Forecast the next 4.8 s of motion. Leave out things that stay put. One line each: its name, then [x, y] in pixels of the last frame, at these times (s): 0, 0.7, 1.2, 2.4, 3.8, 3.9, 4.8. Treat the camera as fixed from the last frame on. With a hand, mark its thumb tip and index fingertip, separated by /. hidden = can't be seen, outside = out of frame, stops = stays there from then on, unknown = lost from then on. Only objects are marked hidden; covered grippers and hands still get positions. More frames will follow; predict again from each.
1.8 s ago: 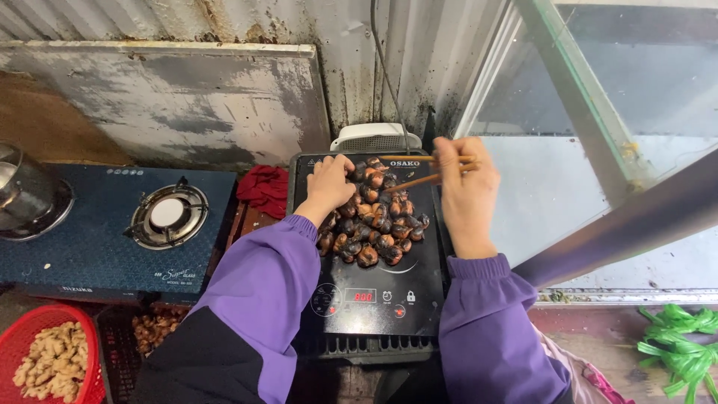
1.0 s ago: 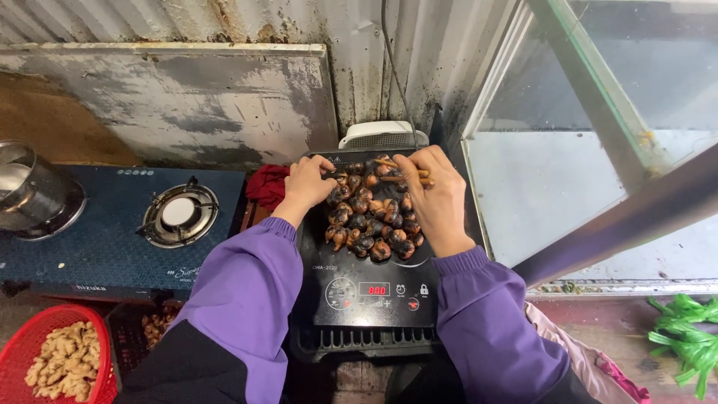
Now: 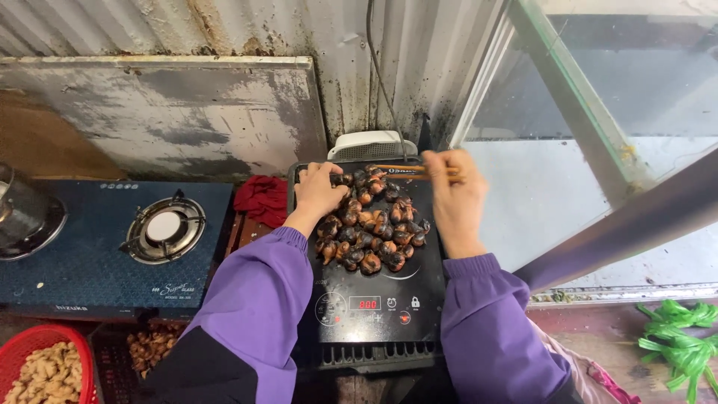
pair of wooden chopsticks: [417, 172] [426, 180] [420, 175] [434, 183] [421, 196] [421, 194] [407, 191]
left hand: [343, 189]/[339, 176] [349, 178]/[345, 169] [385, 184]/[384, 187] [340, 169]/[331, 169] [351, 217]/[347, 211] [354, 217]/[349, 211] [353, 229]/[349, 217]
right hand: [425, 149]/[427, 166] [439, 149]/[440, 172] [438, 145]/[435, 164] [442, 146]/[449, 168] [440, 147]/[437, 179] [438, 145]/[436, 178] [411, 158]/[414, 185]

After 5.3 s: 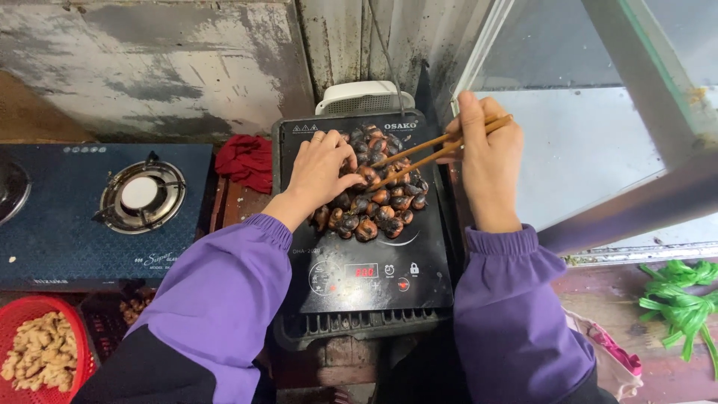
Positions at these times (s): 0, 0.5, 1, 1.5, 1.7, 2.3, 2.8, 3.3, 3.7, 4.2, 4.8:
pair of wooden chopsticks: [438, 149] [443, 154] [432, 144] [406, 152] [412, 154] [438, 151] [462, 146] [447, 140] [465, 146] [451, 139] [460, 138]
left hand: [359, 180]/[349, 170] [317, 134]/[312, 147] [311, 143]/[306, 153] [325, 163]/[318, 156] [324, 164]/[320, 156] [339, 169]/[336, 159] [336, 165]/[332, 156] [345, 169]/[342, 161] [340, 165]/[336, 157] [344, 165]/[340, 159] [375, 174]/[372, 161]
right hand: [467, 92]/[455, 129] [491, 93]/[466, 135] [470, 89]/[451, 128] [400, 118]/[406, 146] [410, 114]/[412, 141] [461, 93]/[447, 135] [489, 86]/[475, 131] [466, 92]/[457, 127] [487, 90]/[472, 132] [476, 89]/[459, 127] [474, 94]/[469, 129]

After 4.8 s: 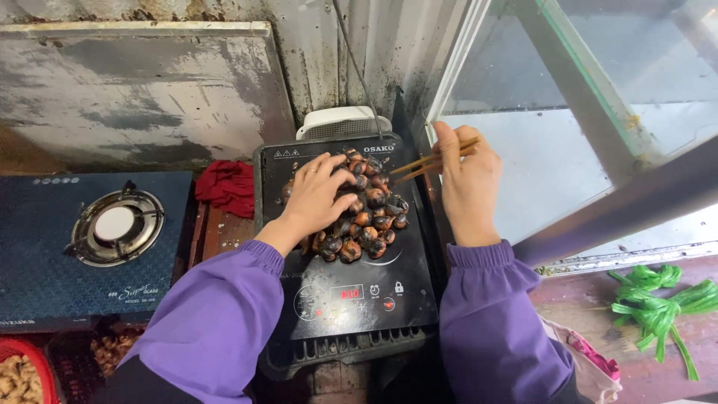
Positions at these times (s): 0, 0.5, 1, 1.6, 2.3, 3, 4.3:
left hand: [355, 197]/[352, 184] [355, 200]/[353, 193] [257, 137]/[257, 141] [220, 148]/[218, 146] [242, 149]/[237, 147] [248, 152]/[243, 148] [265, 163]/[263, 161]
right hand: [442, 122]/[440, 153] [449, 117]/[439, 152] [462, 115]/[442, 152] [466, 113]/[443, 151] [423, 124]/[424, 154] [460, 115]/[444, 152] [440, 120]/[437, 150]

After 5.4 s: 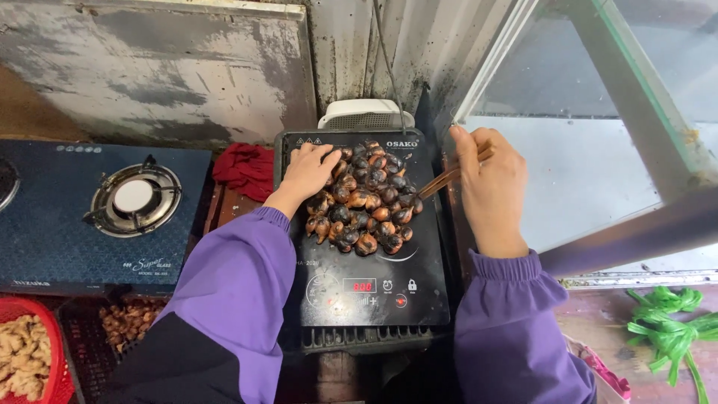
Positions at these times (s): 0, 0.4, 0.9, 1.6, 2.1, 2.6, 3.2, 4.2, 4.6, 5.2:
pair of wooden chopsticks: [451, 175] [434, 171] [415, 180] [435, 173] [441, 171] [444, 169] [438, 171] [429, 178] [459, 175] [460, 173]
left hand: [340, 151]/[331, 149] [308, 150]/[303, 147] [287, 155]/[287, 155] [293, 157]/[292, 157] [291, 158]/[292, 157] [293, 161]/[292, 160] [293, 161]/[293, 161] [289, 161]/[290, 162] [291, 164]/[292, 164] [283, 165]/[283, 163]
right hand: [458, 127]/[462, 162] [455, 123]/[448, 155] [434, 125]/[426, 162] [471, 124]/[454, 157] [481, 120]/[462, 152] [484, 120]/[461, 151] [475, 119]/[453, 150] [453, 122]/[440, 160] [494, 114]/[472, 155] [514, 114]/[487, 153]

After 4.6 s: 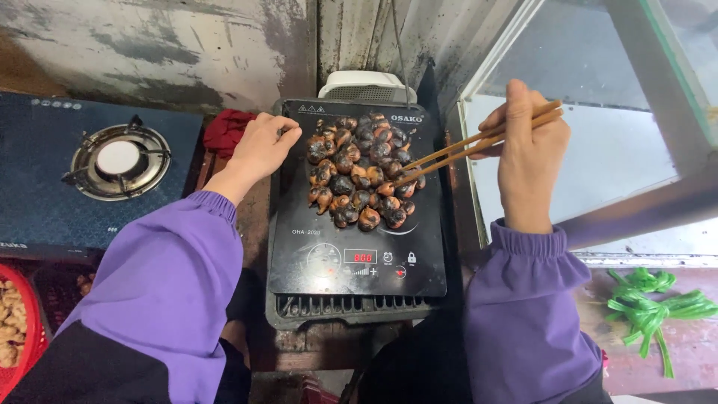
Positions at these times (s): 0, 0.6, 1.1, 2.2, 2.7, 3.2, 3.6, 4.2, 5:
pair of wooden chopsticks: [477, 144] [476, 142] [464, 130] [460, 140] [421, 157] [427, 156] [450, 142] [466, 140] [445, 119]
left hand: [295, 129]/[295, 129] [287, 128]/[286, 127] [299, 127]/[299, 126] [314, 128]/[314, 124] [308, 128]/[308, 125] [307, 128]/[306, 126] [293, 117]/[276, 90] [244, 354]/[282, 287] [306, 153]/[310, 134]
right hand: [520, 81]/[491, 124] [539, 83]/[505, 124] [531, 84]/[491, 116] [506, 86]/[473, 122] [410, 125]/[416, 149] [403, 142]/[408, 153] [433, 117]/[431, 139] [478, 101]/[456, 137] [433, 102]/[434, 111]

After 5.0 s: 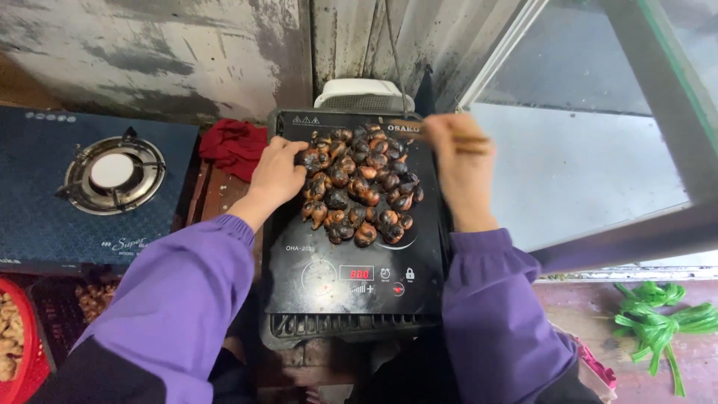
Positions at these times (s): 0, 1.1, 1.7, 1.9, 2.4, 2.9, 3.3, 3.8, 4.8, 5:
pair of wooden chopsticks: [440, 135] [446, 160] [443, 155] [445, 152] [439, 155] [434, 156] [473, 152] [460, 164] [438, 154] [433, 154]
left hand: [299, 167]/[304, 148] [288, 166]/[298, 150] [316, 173]/[319, 163] [326, 181]/[326, 174] [322, 180]/[321, 169] [329, 179]/[326, 163] [307, 176]/[300, 156] [303, 227]/[289, 172] [314, 223]/[291, 159] [313, 220]/[290, 158]
right hand: [427, 117]/[429, 126] [469, 111]/[446, 149] [443, 113]/[432, 144] [445, 113]/[432, 144] [431, 117]/[428, 150] [419, 122]/[421, 155] [468, 109]/[458, 145] [452, 117]/[447, 159] [435, 117]/[427, 147] [424, 119]/[421, 148]

